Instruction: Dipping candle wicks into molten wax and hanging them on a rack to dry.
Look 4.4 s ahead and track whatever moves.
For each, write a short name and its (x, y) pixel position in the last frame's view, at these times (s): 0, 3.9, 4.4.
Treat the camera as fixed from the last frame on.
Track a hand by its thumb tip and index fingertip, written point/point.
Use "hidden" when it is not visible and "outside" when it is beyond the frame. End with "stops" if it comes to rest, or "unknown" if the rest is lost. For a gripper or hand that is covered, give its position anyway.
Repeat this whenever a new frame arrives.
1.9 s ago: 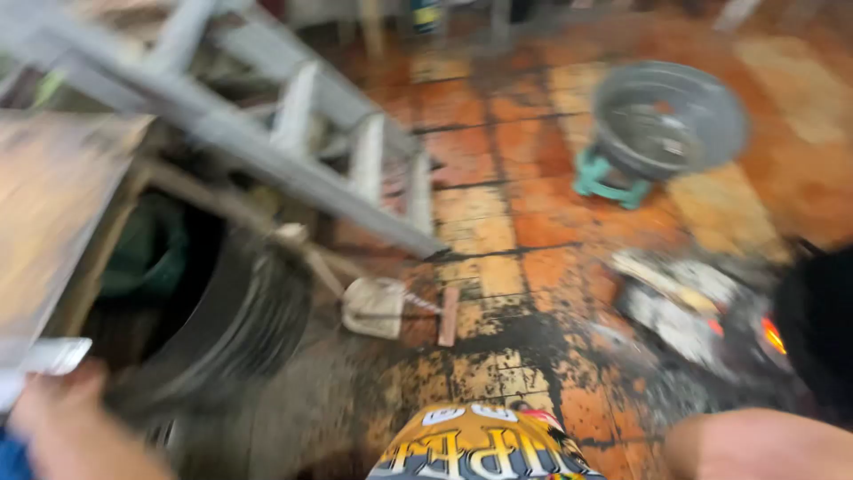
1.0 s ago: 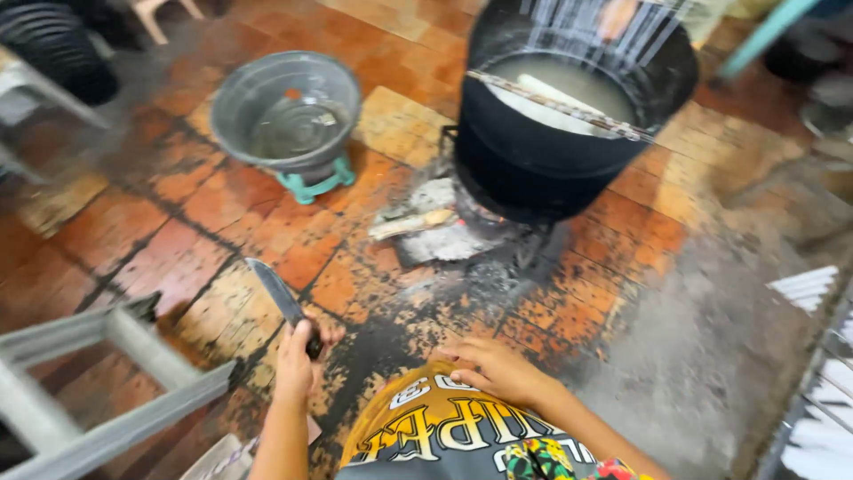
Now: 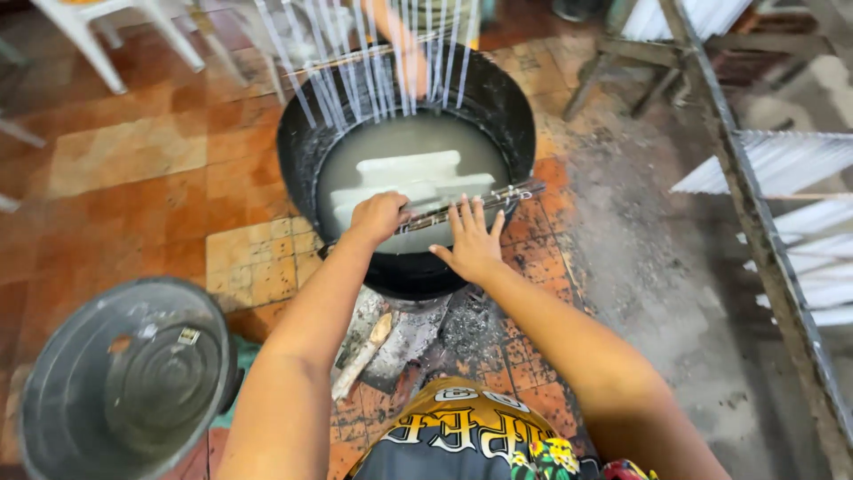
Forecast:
wooden stick with hanging wicks: (446, 213) (203, 23) (664, 232)
left hand: (411, 213)/(407, 209) (87, 84)/(33, 101) (554, 238)/(535, 206)
right hand: (429, 248)/(452, 208) (502, 154)/(512, 105) outside

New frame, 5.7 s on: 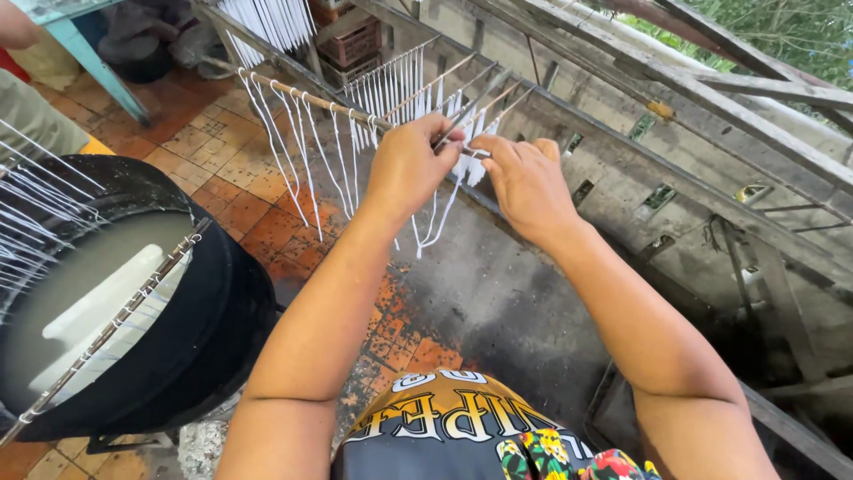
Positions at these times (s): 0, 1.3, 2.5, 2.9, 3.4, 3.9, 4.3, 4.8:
knife with dark handle: (460, 117) (366, 404) outside outside outside outside outside outside
wooden stick with hanging wicks: (367, 119) (192, 179) outside outside outside outside outside outside
left hand: (460, 145)/(459, 141) (378, 440)/(379, 431) outside outside outside outside outside outside
right hand: (482, 164)/(477, 149) (311, 160)/(270, 162) outside outside outside outside outside outside

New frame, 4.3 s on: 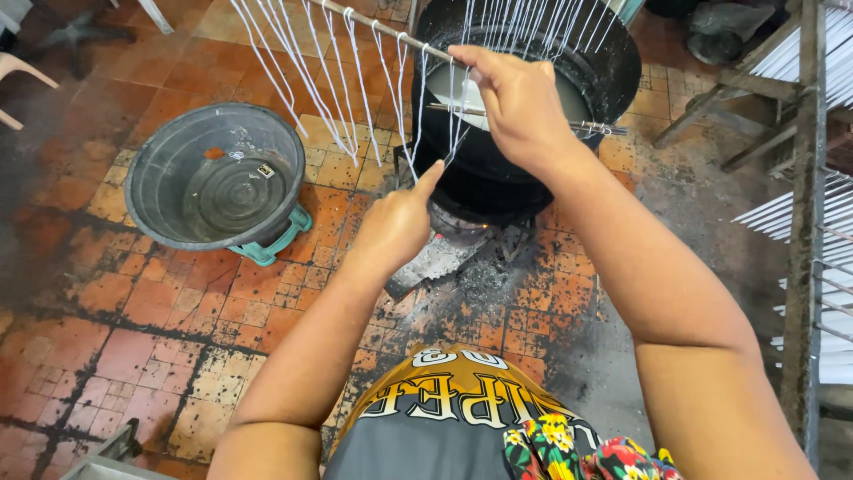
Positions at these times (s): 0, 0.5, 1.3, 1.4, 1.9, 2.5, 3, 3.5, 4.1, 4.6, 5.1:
knife with dark handle: (452, 153) (439, 201) (422, 155) (423, 178) (401, 112) (419, 205) (370, 117) (395, 192) (424, 105) (433, 106) (437, 123)
wooden stick with hanging wicks: (373, 24) (441, 4) outside outside (379, 1) (389, 3) (388, 6) outside (435, 51) (438, 64) (441, 63)
left hand: (406, 212)/(440, 163) (398, 250)/(429, 211) (388, 216)/(412, 162) (387, 230)/(412, 184) (366, 191)/(386, 128) (399, 244)/(414, 216) (351, 170)/(366, 116) (375, 229)/(388, 208) (395, 162)/(413, 114) (401, 166)/(419, 118) (400, 178)/(421, 139)
right hand: (482, 74)/(453, 52) (489, 22)/(463, 6) (503, 43)/(478, 23) (507, 41)/(483, 21) (522, 66)/(492, 45) (529, 72)/(499, 58) (544, 76)/(515, 61) (561, 75)/(531, 55) (560, 120)/(542, 102) (564, 136)/(545, 118) (566, 135)/(546, 119)

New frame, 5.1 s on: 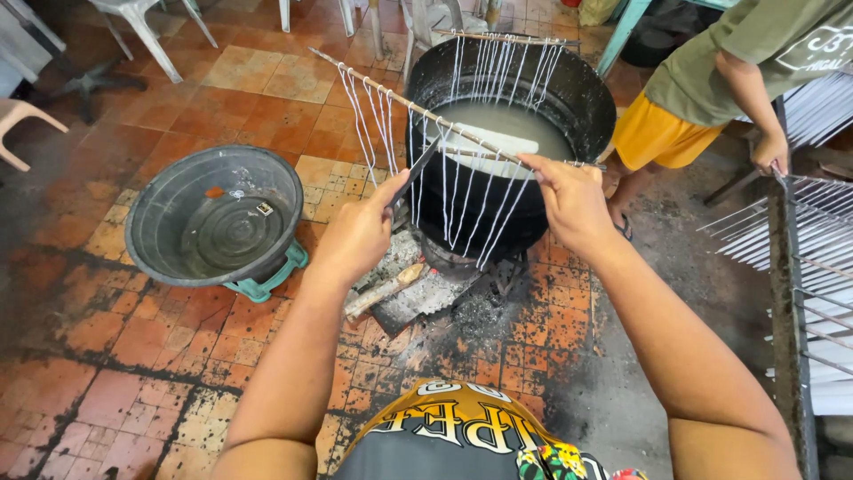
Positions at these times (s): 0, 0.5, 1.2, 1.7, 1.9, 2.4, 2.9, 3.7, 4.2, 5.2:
knife with dark handle: (420, 164) (423, 162) (512, 243) (564, 259) (564, 260) (540, 278) (518, 299) (484, 270) (540, 230) (567, 176)
wooden stick with hanging wicks: (424, 112) (416, 126) (508, 216) (562, 237) (565, 239) (557, 235) (551, 231) (576, 230) (571, 230) (621, 184)
left hand: (386, 214)/(406, 178) (393, 211)/(415, 174) (481, 276)/(505, 248) (534, 281)/(560, 263) (532, 284)/(559, 264) (510, 292)/(538, 287) (497, 316)/(515, 306) (460, 301)/(473, 281) (507, 253)/(532, 237) (522, 215)/(550, 187)
right hand: (539, 174)/(520, 159) (532, 179)/(516, 164) (589, 291)/(574, 272) (627, 318)/(614, 297) (628, 318)/(616, 298) (618, 322)/(607, 302) (616, 323)/(605, 305) (651, 321)/(637, 305) (651, 323)/(639, 307) (743, 310)/(726, 286)

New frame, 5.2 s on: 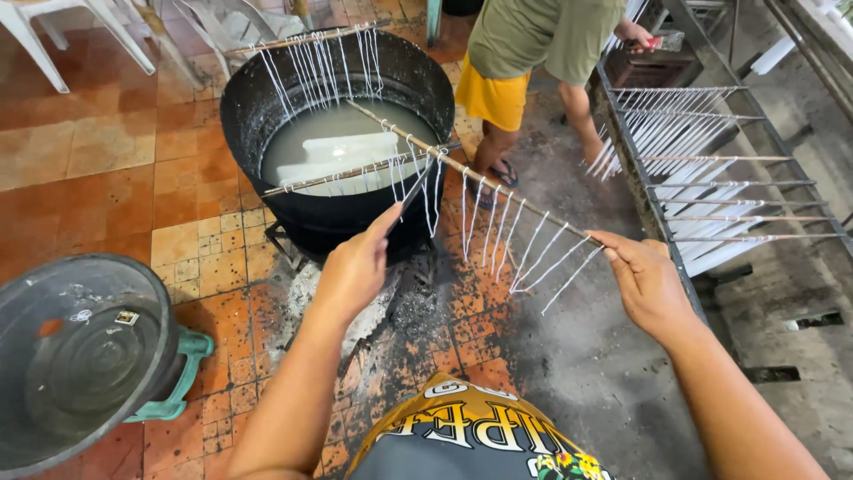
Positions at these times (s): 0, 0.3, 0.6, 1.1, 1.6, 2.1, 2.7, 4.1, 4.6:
knife with dark handle: (412, 192) (425, 228) (385, 258) (420, 177) (422, 213) (425, 247) (415, 271) (404, 255) (370, 261)
wooden stick with hanging wicks: (469, 173) (478, 153) (478, 145) (475, 146) (476, 184) (461, 228) (458, 231) (493, 208) (518, 182)
left hand: (384, 250)/(401, 209) (398, 264)/(415, 238) (356, 298)/(378, 264) (390, 227)/(408, 187) (397, 256)/(412, 222) (405, 275)/(419, 254) (397, 297)/(413, 276) (387, 282)/(400, 260) (354, 294)/(365, 264)
right hand: (613, 254)/(593, 237) (624, 240)/(603, 223) (630, 239)/(608, 221) (631, 244)/(609, 226) (610, 265)/(591, 248) (555, 285)/(541, 273) (546, 286)/(534, 275) (615, 299)/(598, 282) (663, 279)/(646, 260)

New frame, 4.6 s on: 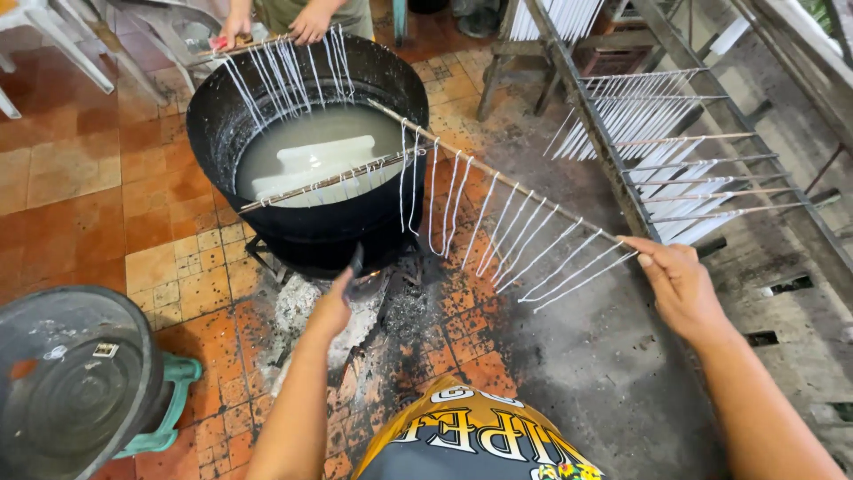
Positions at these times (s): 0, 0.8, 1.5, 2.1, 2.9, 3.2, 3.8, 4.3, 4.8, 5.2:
knife with dark handle: (355, 265) (527, 82) (586, 77) (640, 137) outside (534, 23) (788, 50) outside (750, 182) (662, 210)
wooden stick with hanging wicks: (496, 175) (556, 168) (563, 173) (527, 158) (566, 157) (618, 177) outside outside (833, 286) (745, 269)
left hand: (341, 300)/(350, 269) (505, 145)/(503, 143) (553, 155)/(548, 139) (588, 192)/(590, 190) (496, 58)/(496, 48) (490, 84)/(495, 76) (729, 117)/(732, 115) outside (727, 227)/(725, 227) (651, 245)/(650, 241)
right hand: (643, 259)/(626, 242) (717, 239)/(689, 223) (719, 242)/(690, 227) (688, 227)/(662, 212) (728, 248)/(704, 230) (794, 301)/(767, 280) outside outside outside outside

